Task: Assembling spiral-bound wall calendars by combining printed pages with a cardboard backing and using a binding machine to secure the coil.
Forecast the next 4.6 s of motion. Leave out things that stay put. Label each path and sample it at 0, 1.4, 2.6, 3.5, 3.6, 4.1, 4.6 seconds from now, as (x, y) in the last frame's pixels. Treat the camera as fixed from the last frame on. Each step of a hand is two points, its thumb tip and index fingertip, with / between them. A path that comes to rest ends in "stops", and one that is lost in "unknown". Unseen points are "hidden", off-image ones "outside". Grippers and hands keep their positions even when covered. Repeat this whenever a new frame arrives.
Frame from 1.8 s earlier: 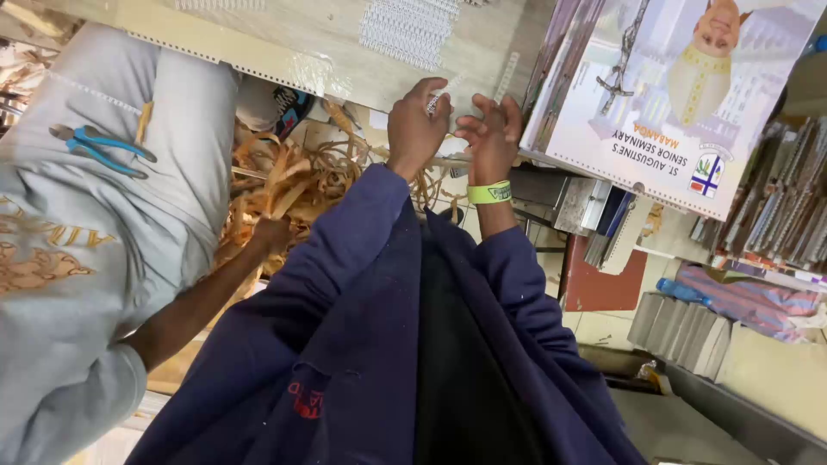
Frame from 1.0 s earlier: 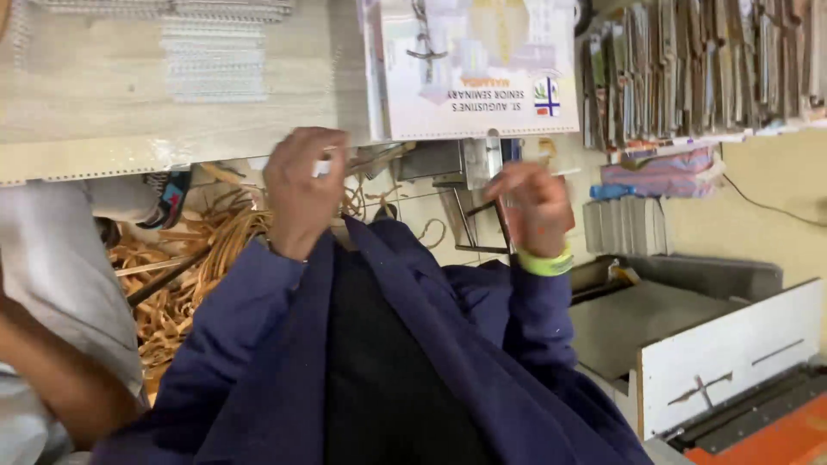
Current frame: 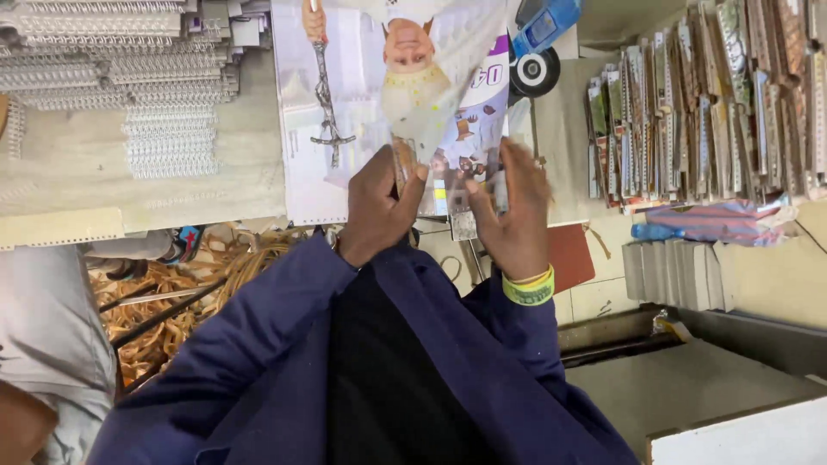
purple and white calendar page set: (394, 103) (384, 99) outside (473, 124) (459, 127) (393, 139) (411, 163)
left hand: (422, 168)/(419, 167) (409, 159)/(416, 144) outside (377, 168)/(362, 187) (376, 170)/(359, 194) (329, 220)/(334, 242) (335, 220)/(344, 232)
right hand: (468, 182)/(497, 144) (465, 184)/(467, 130) (691, 52)/(694, 11) (551, 116)/(543, 111) (528, 114)/(523, 107) (572, 134)/(560, 139) (530, 215)/(532, 217)

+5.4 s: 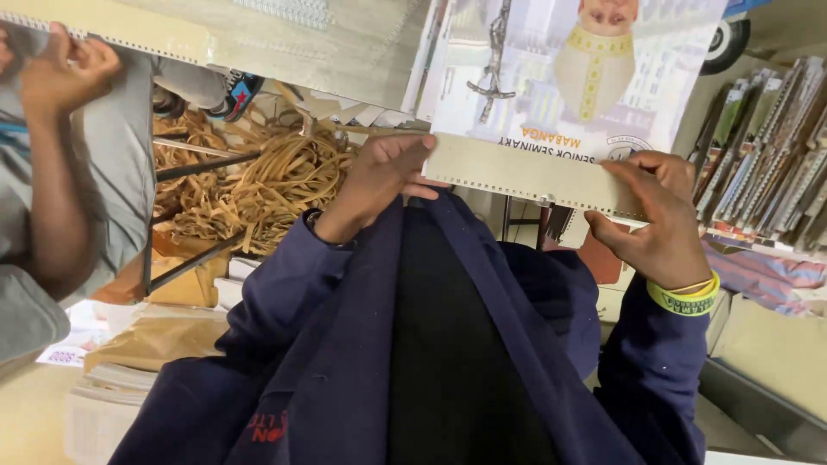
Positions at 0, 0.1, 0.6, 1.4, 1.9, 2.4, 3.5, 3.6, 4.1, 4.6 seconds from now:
purple and white calendar page set: (569, 78) (570, 71) (558, 65) (539, 25) (538, 90) (549, 98) (559, 90) (561, 92) (559, 81) (545, 48)
punched cardboard strip: (536, 176) (536, 173) (529, 167) (516, 161) (523, 171) (532, 173) (538, 171) (540, 169) (538, 164) (517, 169)
short white wire coil: hidden hidden hidden (312, 48) (444, 247) (453, 180) (477, 180) (475, 179) (474, 171) (463, 180)
left hand: (433, 139)/(449, 149) (434, 145)/(448, 144) (429, 136)/(449, 147) (423, 129)/(445, 131) (425, 136)/(444, 143) (426, 135)/(443, 142) (444, 164)/(448, 154) (448, 167)/(452, 169) (454, 157)/(455, 152) (452, 149)/(424, 184)
right hand: (592, 215)/(604, 163) (589, 209)/(602, 159) (570, 213)/(591, 163) (283, 77)/(301, 76) (449, 259)/(432, 253) (451, 183)/(442, 173) (486, 178)/(481, 191) (486, 176)/(482, 192) (523, 169)/(512, 191) (385, 133)/(367, 91)

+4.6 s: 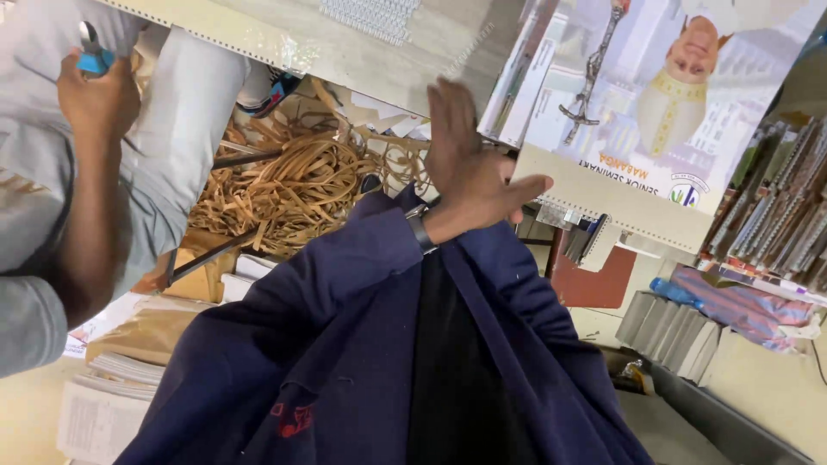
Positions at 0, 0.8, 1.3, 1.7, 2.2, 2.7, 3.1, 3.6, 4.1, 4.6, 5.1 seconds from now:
purple and white calendar page set: (659, 97) (611, 142) (616, 149) (611, 143) (596, 143) (604, 136) (604, 131) (608, 130) (669, 86) (805, 68) outside
punched cardboard strip: (614, 201) (581, 202) (587, 204) (578, 201) (568, 200) (574, 192) (574, 181) (574, 177) (596, 214) (629, 246) (593, 43)
short white wire coil: (556, 207) (520, 201) (525, 202) (520, 201) (522, 202) (532, 193) (533, 182) (528, 178) (545, 223) (548, 227) (462, 37)
short white wire coil: (468, 49) (571, 278) (645, 258) (619, 247) (609, 239) (611, 236) (613, 228) (615, 225) (629, 259) (655, 289) (667, 143)
left hand: (548, 177)/(514, 207) (542, 219)/(524, 232) (592, 205)/(572, 232) (587, 234)/(569, 233) (575, 241)/(559, 238) (594, 231)/(570, 232) (598, 223)/(580, 224) (610, 210)/(581, 222) (527, 186)/(500, 223) (541, 193)/(552, 183) outside
right hand: (450, 151)/(442, 111) (570, 265)/(537, 270) (616, 239)/(608, 240) (610, 236)/(584, 260) (597, 240)/(599, 238) (634, 243)/(629, 250) (624, 229)/(620, 241) (616, 219)/(603, 242) (625, 247)/(607, 258) (630, 265)/(597, 299) (605, 86)/(553, 140)

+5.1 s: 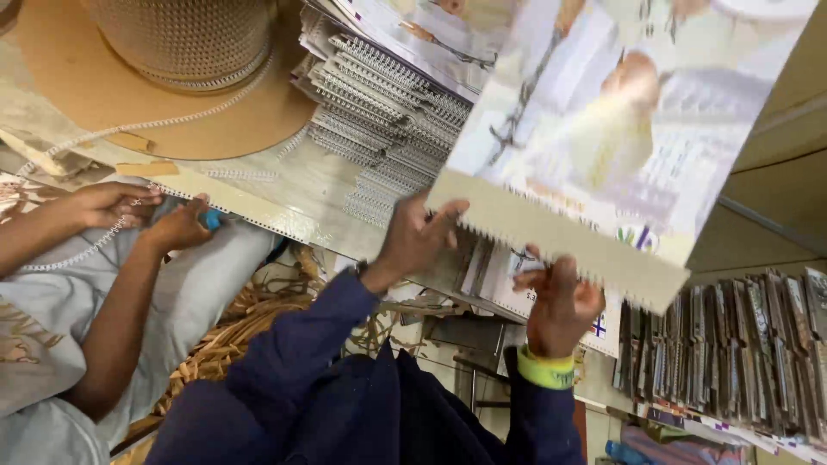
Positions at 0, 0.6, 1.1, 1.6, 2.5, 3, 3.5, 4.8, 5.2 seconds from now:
purple and white calendar page set: (620, 123) (452, 18) (455, 90) hidden hidden hidden hidden hidden hidden
purple and white calendar page set: (523, 287) (523, 287) (523, 287) (596, 254) (618, 267) (611, 261) (596, 253) (613, 257) (613, 257)
punched cardboard strip: (556, 242) (440, 73) (442, 95) hidden hidden hidden hidden hidden hidden
short white wire coil: (488, 235) (392, 75) (401, 78) hidden hidden hidden hidden hidden hidden
short white wire coil: (605, 289) (484, 112) (478, 124) hidden hidden hidden hidden hidden hidden
left hand: (461, 205)/(467, 201) (385, 39)/(357, 11) (421, 156)/(414, 145) (581, 360)/(582, 322) (552, 286)/(550, 305) (577, 289)/(571, 307) (599, 340)/(585, 321) (593, 345)/(589, 317) (591, 330)/(586, 317)
right hand: (566, 261)/(541, 290) (470, 86)/(455, 103) (500, 293)/(493, 287) (598, 338)/(607, 336) (619, 343)/(640, 339) (592, 337)/(626, 334) (576, 351)/(584, 351) (625, 324)/(621, 331) (615, 317)/(612, 323)

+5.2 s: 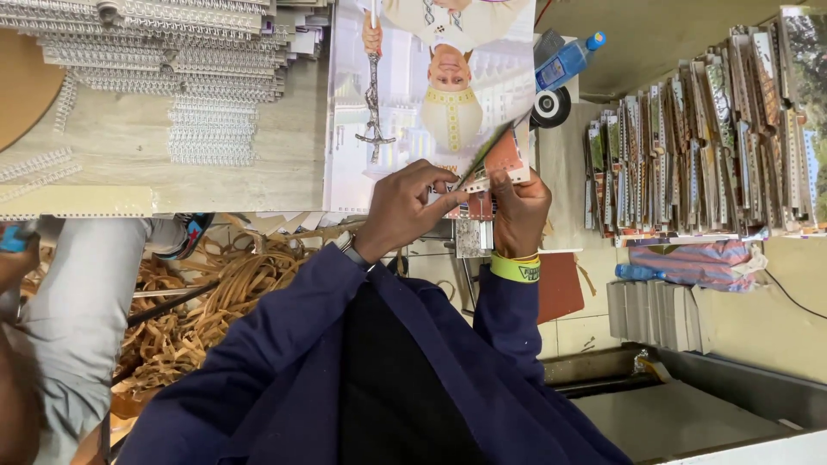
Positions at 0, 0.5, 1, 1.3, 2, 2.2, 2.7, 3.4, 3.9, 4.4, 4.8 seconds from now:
purple and white calendar page set: (433, 97) (429, 95) (455, 84) (448, 149) (580, 86) (540, 79) (470, 142) (429, 114) (425, 113) (420, 112) (426, 124)
left hand: (462, 197)/(455, 183) (384, 155)/(401, 172) (440, 147)/(447, 152) (462, 274)/(465, 265) (413, 66)/(431, 16) (392, 114)/(379, 105) (377, 180)/(368, 199) (367, 218)/(346, 244) (362, 218)/(379, 231) (381, 215)/(395, 230) (362, 211)/(380, 221)
right hand: (494, 169)/(498, 176) (550, 184)/(576, 175) (530, 174)/(486, 146) (523, 172)/(525, 147) (650, 144)/(722, 110) (569, 157)/(586, 136) (539, 151)/(535, 135) (478, 286)/(460, 292) (265, 380)/(268, 373) (292, 257)/(278, 240) (247, 214)/(234, 178)

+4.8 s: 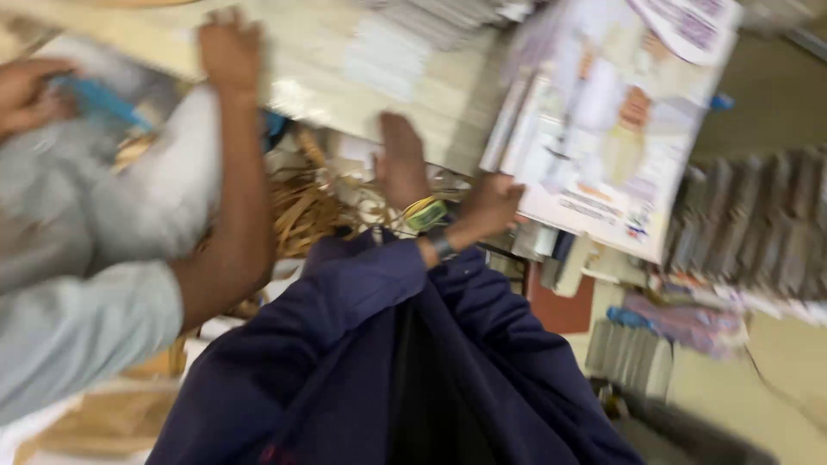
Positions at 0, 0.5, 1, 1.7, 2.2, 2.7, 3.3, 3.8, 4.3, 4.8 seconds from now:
purple and white calendar page set: (620, 129) (596, 181) (609, 193) (594, 160) (619, 166) (633, 151) (633, 142) (628, 123) (618, 120) (613, 124)
punched cardboard strip: hidden hidden hidden (683, 273) (626, 216) (608, 217) (604, 212) (603, 219) (593, 221) (593, 222)
left hand: (518, 187)/(522, 201) (519, 190)/(521, 204) (539, 187)/(516, 204) (536, 188)/(519, 205) (543, 185)/(524, 199) (547, 180)/(530, 179) (535, 175)/(512, 189) (526, 186)/(525, 188) (530, 186)/(534, 193) (526, 188)/(532, 192)
right hand: (376, 154)/(383, 116) (568, 269)/(577, 269) (587, 263)/(593, 262) (672, 292)/(655, 273) (660, 274)/(682, 245) (659, 258)/(666, 233) (641, 251)/(647, 224) (406, 171)/(392, 146) (372, 136)/(381, 97) (369, 138)/(383, 99)

